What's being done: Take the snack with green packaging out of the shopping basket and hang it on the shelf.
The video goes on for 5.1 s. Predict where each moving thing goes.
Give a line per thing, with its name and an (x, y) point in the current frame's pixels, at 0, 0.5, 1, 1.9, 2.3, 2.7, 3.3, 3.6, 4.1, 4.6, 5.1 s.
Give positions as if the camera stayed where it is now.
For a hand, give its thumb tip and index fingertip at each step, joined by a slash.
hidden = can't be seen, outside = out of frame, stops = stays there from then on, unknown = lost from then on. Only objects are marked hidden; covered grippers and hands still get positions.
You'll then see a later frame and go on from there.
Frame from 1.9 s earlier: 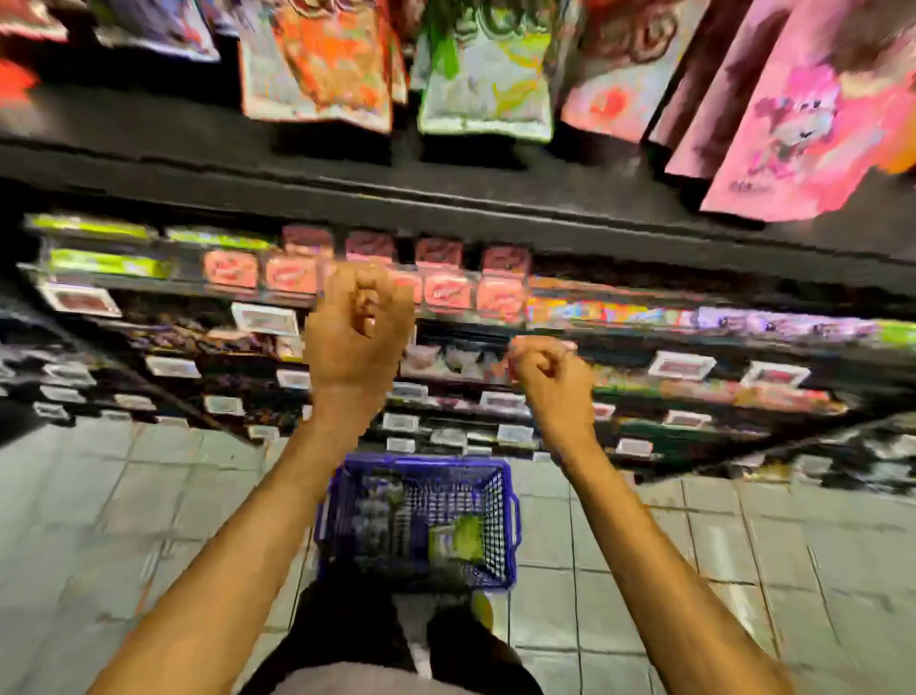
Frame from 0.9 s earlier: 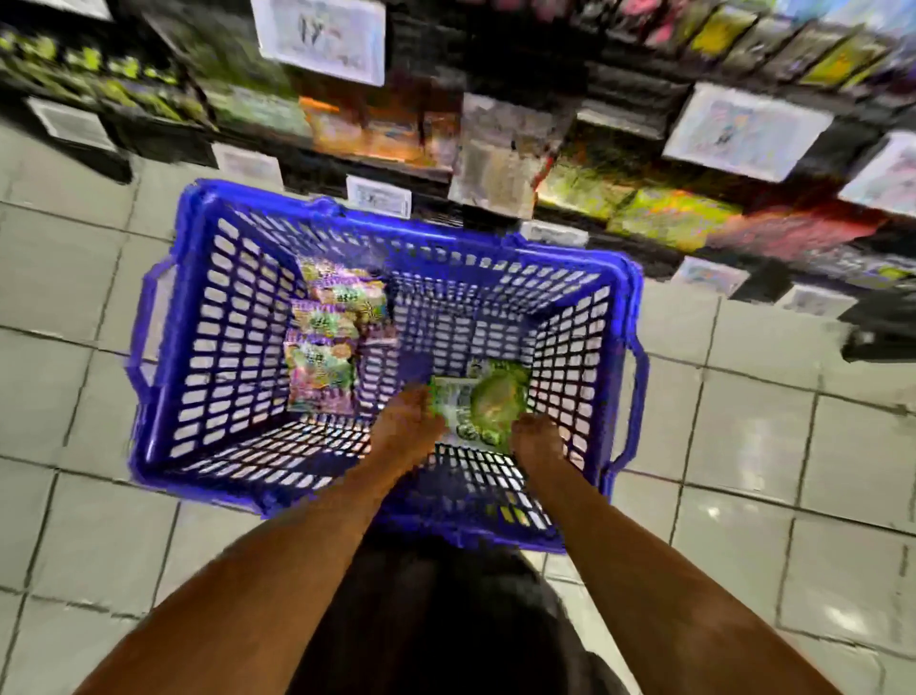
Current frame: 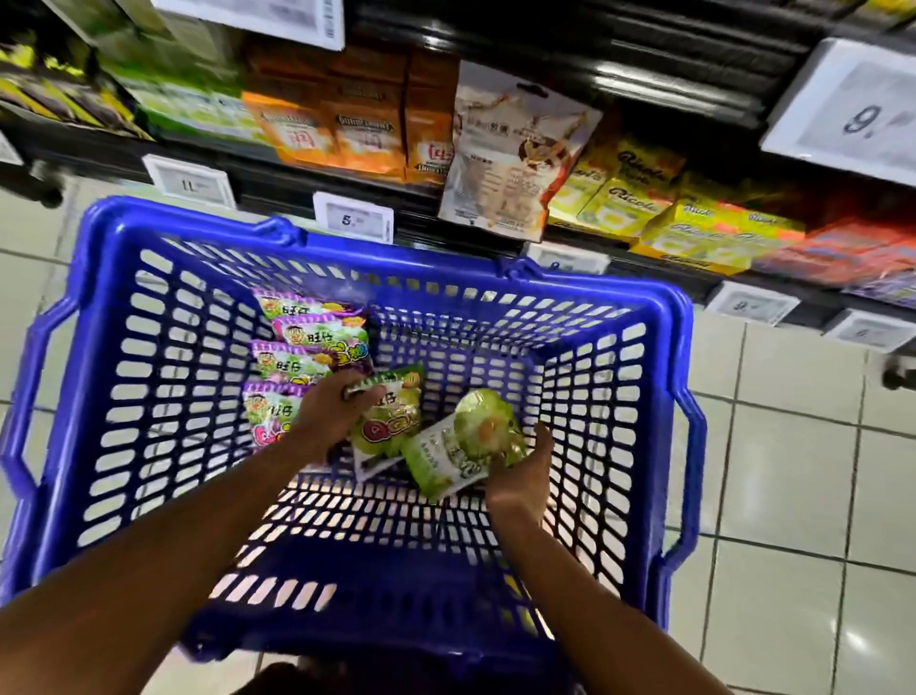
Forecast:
green QQ gummy bag: (386, 417) (415, 403) (411, 420) hidden hidden hidden hidden hidden hidden hidden hidden
left hand: (382, 392)/(372, 400) (397, 431)/(394, 424) (428, 474)/(416, 436) unknown
right hand: (495, 455)/(529, 429) (437, 443)/(463, 467) (426, 446)/(466, 461) unknown

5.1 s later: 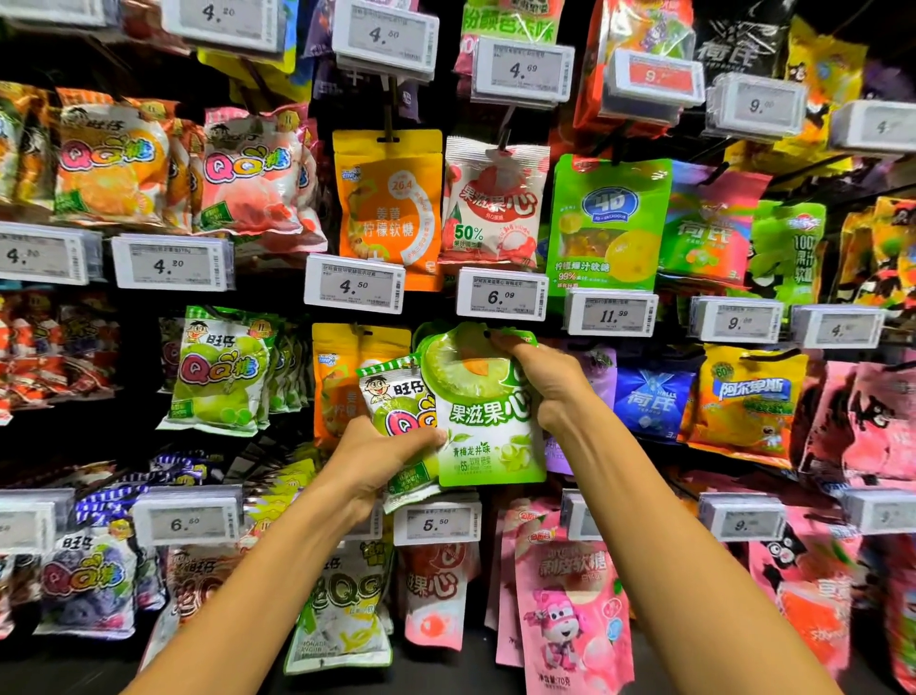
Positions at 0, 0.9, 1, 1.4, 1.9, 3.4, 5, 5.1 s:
green QQ gummy bag: (402, 427) (398, 423) (393, 424) (362, 425) (221, 404) (207, 375) hidden hidden
left hand: (452, 434)/(416, 423) (437, 437)/(423, 429) (435, 435)/(419, 425) (387, 430)/(375, 424) (240, 390)/(255, 393) (188, 368)/(136, 383) unknown
right hand: (481, 337)/(491, 345) (478, 332)/(487, 344) (480, 335)/(485, 348) (499, 363)/(533, 346) (246, 337)/(241, 349) (241, 350)/(290, 341) outside outside

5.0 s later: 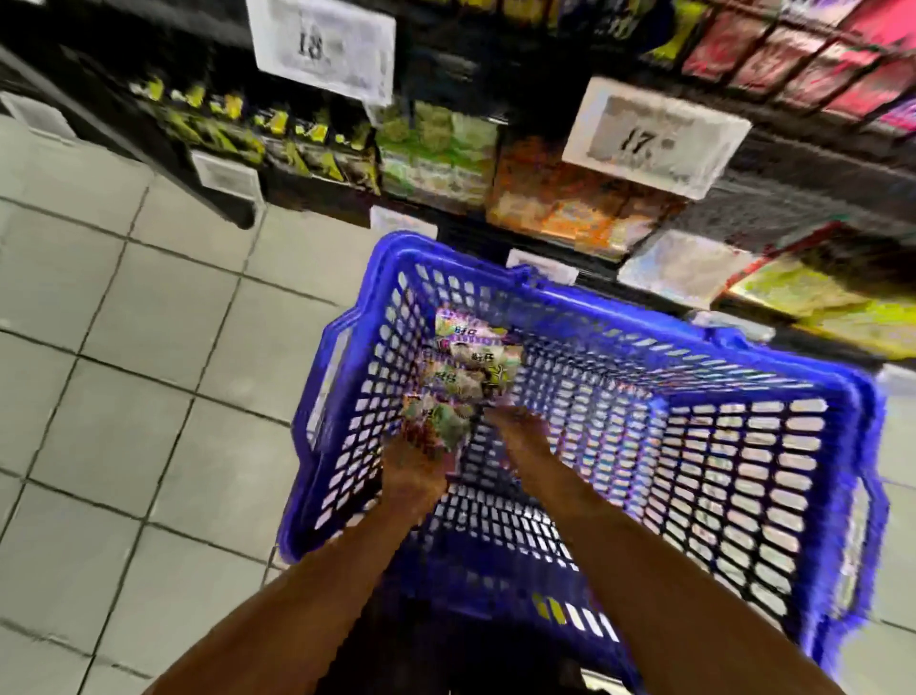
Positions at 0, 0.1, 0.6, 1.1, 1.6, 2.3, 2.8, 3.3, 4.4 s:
purple QQ gummy bag: (435, 426) (434, 419) (488, 464) hidden hidden hidden hidden hidden hidden
purple QQ gummy bag: (451, 380) (451, 380) (514, 393) hidden hidden hidden hidden hidden hidden
right hand: (488, 410)/(487, 417) (463, 409)/(465, 417) (513, 420)/(509, 422) unknown

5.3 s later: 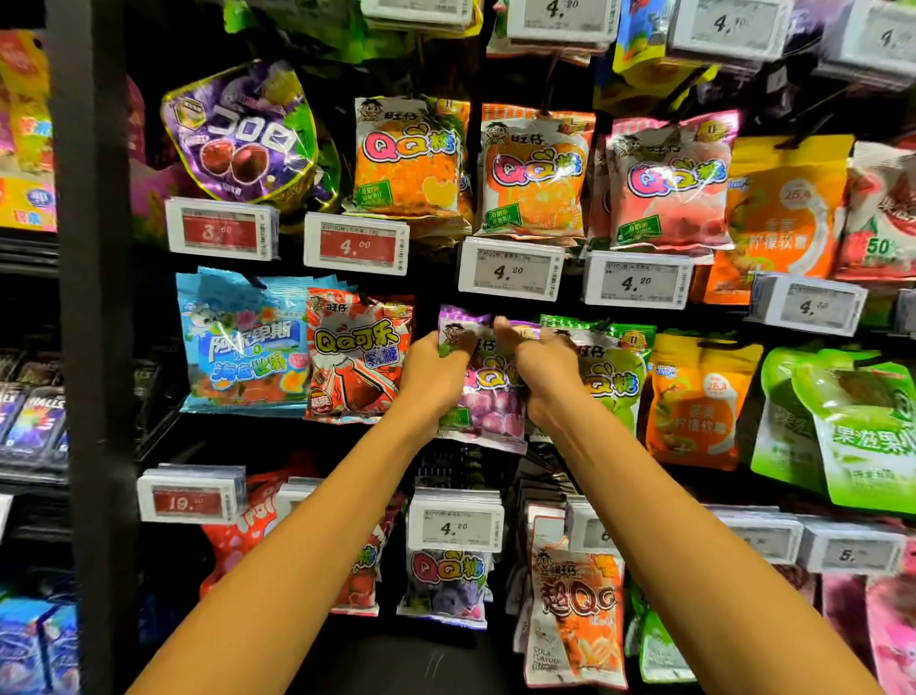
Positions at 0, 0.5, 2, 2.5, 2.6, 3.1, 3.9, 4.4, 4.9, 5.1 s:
purple QQ gummy bag: (485, 380) (483, 370) hidden hidden hidden hidden hidden (486, 349) stops
purple QQ gummy bag: hidden hidden outside outside outside outside outside outside (524, 467) (493, 417)
purple QQ gummy bag: hidden hidden outside outside outside outside outside (665, 669) (433, 444) (405, 398)
left hand: (467, 343)/(472, 349) (471, 333)/(476, 354) outside unknown
right hand: (490, 319)/(515, 330) (495, 348)/(492, 349) outside outside outside outside outside (727, 605)/(697, 598) (511, 406)/(525, 412) (487, 365)/(500, 371)

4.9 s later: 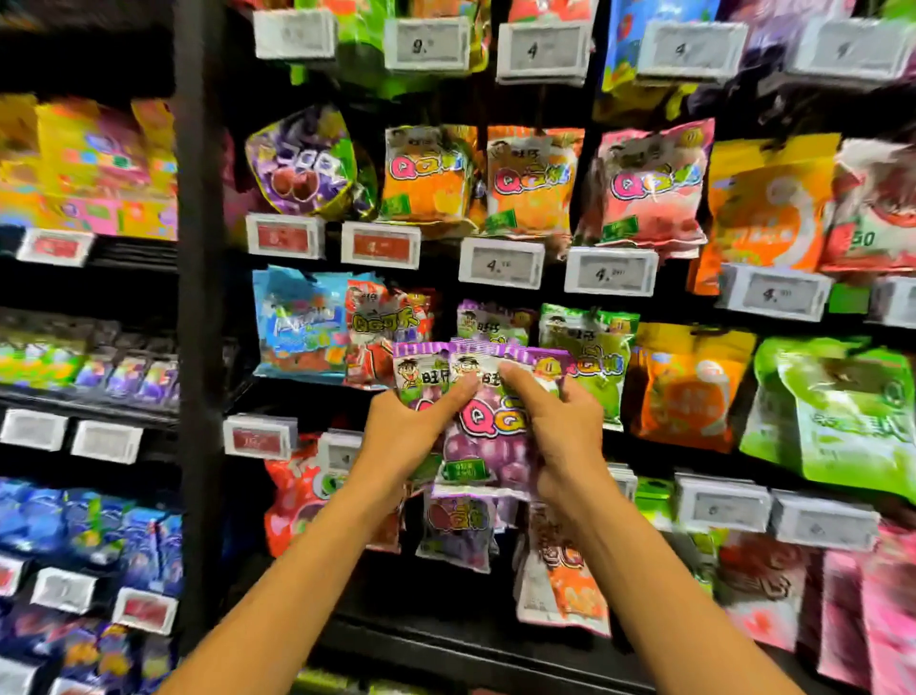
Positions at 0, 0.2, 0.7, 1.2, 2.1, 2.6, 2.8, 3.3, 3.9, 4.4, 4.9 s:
purple QQ gummy bag: (498, 417) (481, 380) (484, 345) (488, 353) (490, 322) hidden hidden hidden hidden hidden hidden
purple QQ gummy bag: (426, 394) (412, 363) (421, 366) (426, 377) (443, 377) (482, 350) stops
left hand: (480, 382)/(469, 393) (460, 346)/(438, 383) (449, 339)/(427, 361) (451, 348)/(427, 374) (450, 335)/(443, 346) (481, 308)/(486, 339) (486, 311)/(487, 327) (484, 313)/(493, 331) (480, 289)/(478, 325) (480, 309)/(480, 345) (471, 340)/(455, 372)
right hand: (493, 370)/(510, 379) (481, 340)/(492, 346) (488, 315)/(495, 318) (495, 313)/(502, 323) (521, 322)/(529, 318) (496, 322)/(499, 322) (501, 319)/(505, 318) (503, 320)/(510, 321) (506, 315)/(507, 314) (508, 310)/(527, 320) (510, 340)/(526, 345)

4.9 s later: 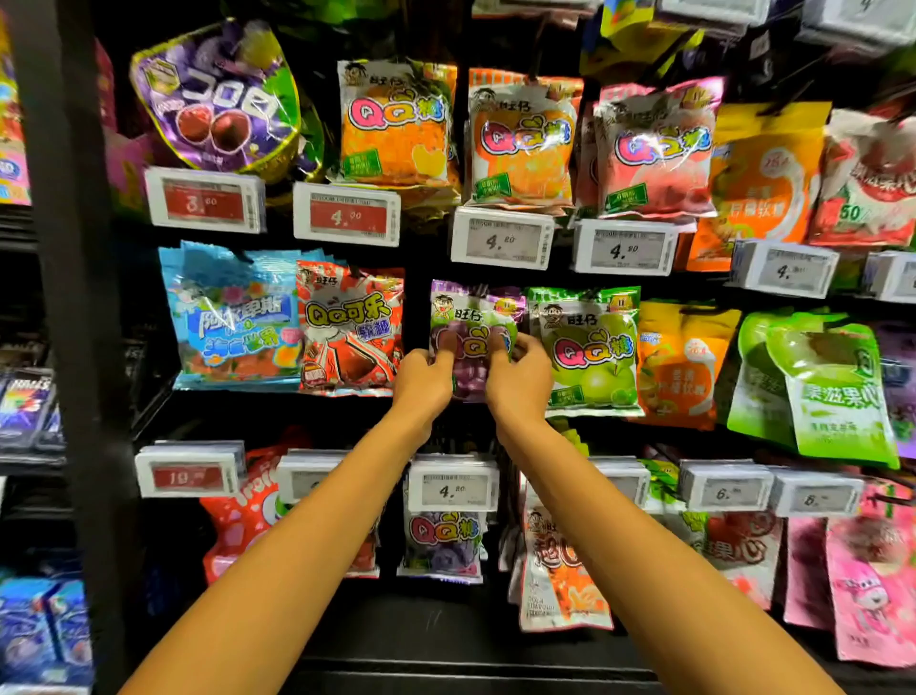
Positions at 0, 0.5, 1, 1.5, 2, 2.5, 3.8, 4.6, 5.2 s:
left hand: (453, 331)/(439, 370) (471, 393)/(468, 403) outside outside outside outside unknown
right hand: (498, 329)/(510, 332) (534, 415)/(522, 395) outside outside outside outside unknown

